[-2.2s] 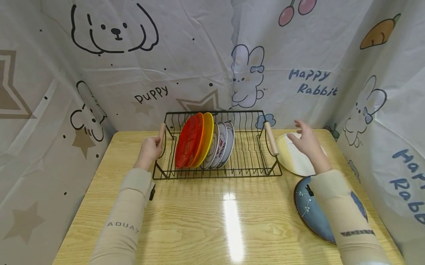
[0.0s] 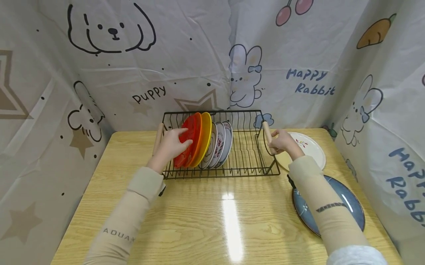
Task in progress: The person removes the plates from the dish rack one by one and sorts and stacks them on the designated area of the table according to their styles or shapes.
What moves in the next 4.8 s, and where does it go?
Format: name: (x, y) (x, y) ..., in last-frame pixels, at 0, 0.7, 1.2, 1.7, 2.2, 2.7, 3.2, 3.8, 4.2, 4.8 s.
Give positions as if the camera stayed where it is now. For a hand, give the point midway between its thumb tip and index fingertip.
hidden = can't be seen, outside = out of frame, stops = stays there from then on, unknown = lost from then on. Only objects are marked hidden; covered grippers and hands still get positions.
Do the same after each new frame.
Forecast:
red plate: (187, 138) (187, 138) (186, 138) (184, 138) (181, 139) (176, 127) (163, 112) (139, 122) (128, 137) (128, 149)
left hand: (186, 134) (189, 146) (189, 147) (184, 144) (180, 141) (173, 130) (160, 119) (140, 130) (134, 146) (133, 158)

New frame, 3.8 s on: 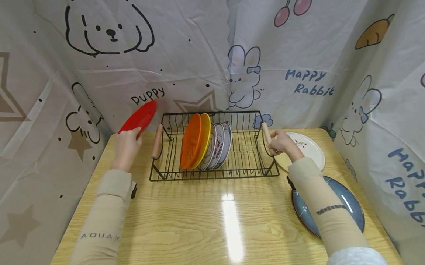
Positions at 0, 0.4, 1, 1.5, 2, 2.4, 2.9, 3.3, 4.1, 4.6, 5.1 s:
red plate: (137, 123) (127, 138) (126, 150) (126, 153) (128, 155) stops
left hand: (139, 132) (132, 148) (132, 160) (133, 164) unknown

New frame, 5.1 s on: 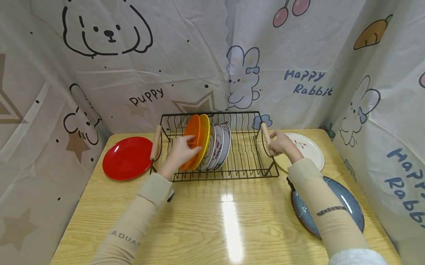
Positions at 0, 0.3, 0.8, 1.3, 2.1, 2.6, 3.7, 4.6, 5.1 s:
orange plate: (191, 141) (191, 140) (191, 140) (189, 139) (180, 135) (167, 119) (128, 124) (126, 154) (127, 158)
left hand: (195, 141) (196, 145) (195, 146) (191, 146) (179, 136) (166, 123) (136, 134) (136, 161) (137, 166)

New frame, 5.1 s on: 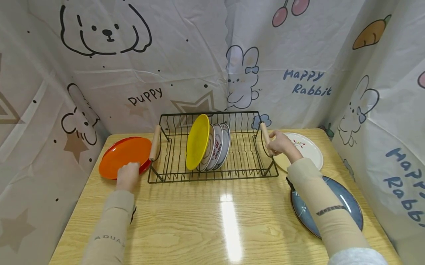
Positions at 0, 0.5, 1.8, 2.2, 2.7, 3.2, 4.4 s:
left hand: (136, 166) (139, 171) (139, 168) (137, 149) (152, 131) (181, 134) (203, 151)

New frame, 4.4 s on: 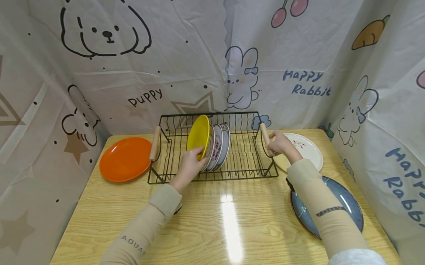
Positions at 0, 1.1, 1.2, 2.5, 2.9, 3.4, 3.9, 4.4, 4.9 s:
yellow plate: (198, 141) (192, 139) (190, 139) (139, 111) (131, 121) (123, 142) (125, 151) (126, 158) (125, 159)
left hand: (203, 151) (192, 147) (189, 145) (141, 121) (133, 133) (132, 149) (135, 160) (136, 166) (138, 170)

